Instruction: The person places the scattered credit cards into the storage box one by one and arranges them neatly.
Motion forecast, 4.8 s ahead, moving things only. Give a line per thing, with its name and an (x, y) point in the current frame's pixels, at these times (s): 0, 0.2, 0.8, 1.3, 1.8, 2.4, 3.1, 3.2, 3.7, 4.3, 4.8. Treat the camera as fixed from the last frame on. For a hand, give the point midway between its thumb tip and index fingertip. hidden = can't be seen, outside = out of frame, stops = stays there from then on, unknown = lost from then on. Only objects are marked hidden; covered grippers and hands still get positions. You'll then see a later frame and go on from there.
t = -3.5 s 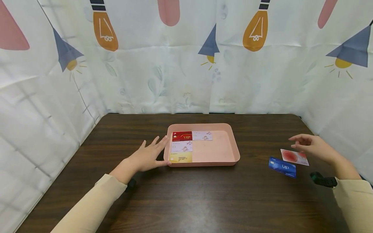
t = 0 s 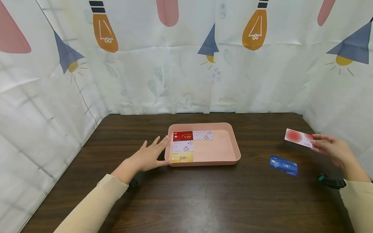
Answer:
white card with red circle: (297, 138) (295, 134) (278, 130) (259, 132) (241, 134) (222, 136) (207, 140) (205, 140) (201, 143) stops

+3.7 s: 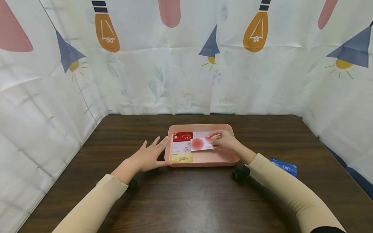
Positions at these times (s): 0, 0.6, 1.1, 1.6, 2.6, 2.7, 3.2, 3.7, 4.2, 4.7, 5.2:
right hand: (205, 141) (205, 144) (205, 146) (206, 147) (210, 140) (213, 139) (232, 141) (255, 142) (272, 157) (284, 166) (288, 170)

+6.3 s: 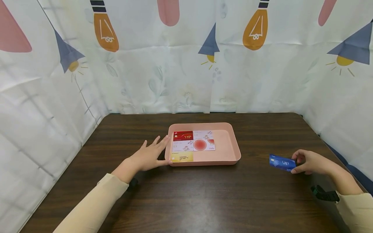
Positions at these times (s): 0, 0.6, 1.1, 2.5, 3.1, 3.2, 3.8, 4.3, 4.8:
blue VIP card: (283, 163) (283, 163) (286, 160) (267, 140) (246, 139) (244, 140) (232, 142) (220, 146) (209, 148)
right hand: (290, 167) (291, 165) (293, 160) (277, 139) (255, 137) (253, 137) (238, 139) (224, 143) (213, 145)

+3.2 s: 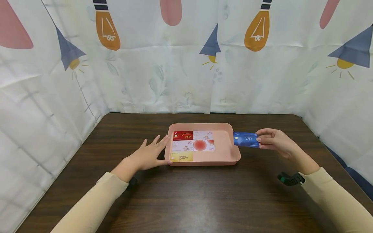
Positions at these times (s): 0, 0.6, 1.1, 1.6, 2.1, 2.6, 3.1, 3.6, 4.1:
blue VIP card: (247, 140) (232, 142) (220, 146) (209, 147) (205, 152) (205, 154) stops
right hand: (253, 138) (238, 140) (224, 143) (213, 145) (207, 149) (206, 152) (206, 154) (208, 157) (208, 158)

